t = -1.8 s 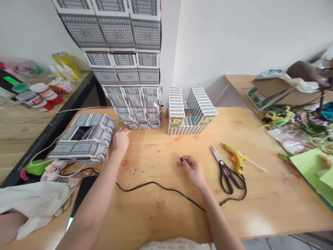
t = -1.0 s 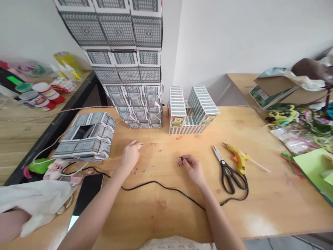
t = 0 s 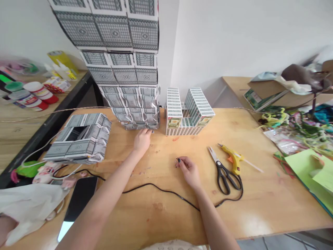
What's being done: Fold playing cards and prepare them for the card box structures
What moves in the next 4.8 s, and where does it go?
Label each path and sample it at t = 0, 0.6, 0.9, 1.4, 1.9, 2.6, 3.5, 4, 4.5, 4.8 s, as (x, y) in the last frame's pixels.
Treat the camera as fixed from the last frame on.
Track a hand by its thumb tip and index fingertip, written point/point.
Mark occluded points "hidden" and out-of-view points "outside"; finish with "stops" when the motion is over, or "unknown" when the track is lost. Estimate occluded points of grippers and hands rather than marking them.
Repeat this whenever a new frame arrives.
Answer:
left hand: (148, 135)/(152, 131) (151, 143)/(156, 143) (154, 146)/(159, 143) (160, 130)/(162, 129) (157, 140)/(160, 138) (161, 142)/(168, 140) (170, 149)/(173, 148) (152, 161)/(155, 159) (153, 173)/(157, 172) (157, 177)/(161, 176)
right hand: (180, 160)/(178, 161) (179, 160)/(177, 161) (180, 160)/(177, 161) (180, 161)/(177, 161) (179, 161)/(177, 161) (182, 139)/(181, 140) (176, 148)/(172, 146) (207, 132)/(208, 132) unknown

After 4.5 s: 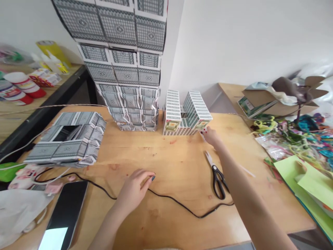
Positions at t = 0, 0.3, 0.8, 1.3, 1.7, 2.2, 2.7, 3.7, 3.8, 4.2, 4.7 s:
red diamonds playing card: (203, 135) (203, 135) (200, 138) (190, 143) (169, 155) (189, 142) (180, 143) (183, 142) (174, 145) (193, 141) (191, 144)
left hand: (150, 178)/(154, 177) (154, 183)/(158, 182) (157, 186)/(161, 186) (159, 187)/(163, 187) (163, 188)/(166, 190) (164, 192)/(168, 195) (169, 195)/(173, 197) (168, 192)/(172, 192) stops

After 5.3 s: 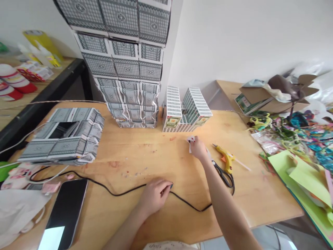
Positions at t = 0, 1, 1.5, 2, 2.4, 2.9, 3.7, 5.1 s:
red diamonds playing card: hidden (185, 144) (183, 143) (185, 142) (186, 142) (180, 135) (163, 142) (164, 138)

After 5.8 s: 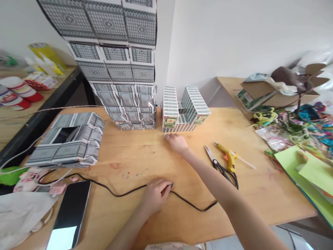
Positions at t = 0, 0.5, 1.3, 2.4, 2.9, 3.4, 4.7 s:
red diamonds playing card: (166, 136) (164, 142) (173, 138) (175, 153) (192, 150) (173, 150) (175, 155)
right hand: (170, 141)/(167, 140) (169, 145)/(164, 144) (179, 142)/(170, 138) (175, 152)/(177, 152) (194, 149)/(195, 151) (174, 149)/(175, 150) (175, 151)/(177, 151)

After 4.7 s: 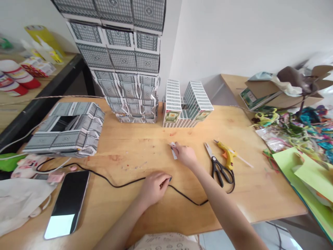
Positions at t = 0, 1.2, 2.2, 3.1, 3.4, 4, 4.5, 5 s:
red diamonds playing card: (174, 150) (164, 179) (167, 180) (165, 177) stops
black-handled scissors: (218, 166) (218, 166) (214, 167) (207, 174) (207, 174) (200, 171) (189, 168) (187, 168)
left hand: (168, 180)/(172, 180) (167, 190)/(174, 183) (170, 185)/(177, 182) (217, 182)/(218, 178) (218, 183)/(219, 178) (212, 172)/(215, 167) (203, 165)/(204, 160) (202, 168)/(203, 161)
right hand: (174, 147)/(177, 146) (168, 183)/(166, 180) (216, 179)/(221, 168) (209, 183)/(207, 187) (208, 184)/(205, 185) (200, 176)/(198, 178) (190, 173)/(188, 173) (189, 175)/(186, 173)

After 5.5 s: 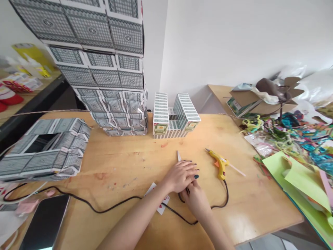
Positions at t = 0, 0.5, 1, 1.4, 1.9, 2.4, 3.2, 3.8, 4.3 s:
red diamonds playing card: (157, 197) (157, 197) (157, 197) (157, 197) (157, 197) (157, 197) (163, 209) (190, 182) (164, 187)
black-handled scissors: (184, 180) (182, 180) (187, 181) (175, 197) (175, 195) (178, 194) (213, 204) stops
left hand: (196, 177)/(201, 173) (196, 179)/(197, 172) (198, 177)/(202, 172) (187, 192)/(189, 181) (189, 189)/(191, 180) (192, 188)/(194, 180) (152, 202)/(164, 194) (165, 202)/(165, 193) (161, 188)/(159, 191)
right hand: (185, 187)/(183, 185) (185, 190)/(181, 187) (187, 187)/(184, 185) (178, 207)/(173, 205) (179, 203)/(175, 201) (181, 199)/(178, 195) (165, 201)/(160, 193) (190, 174)/(192, 182) (220, 166)/(222, 169)

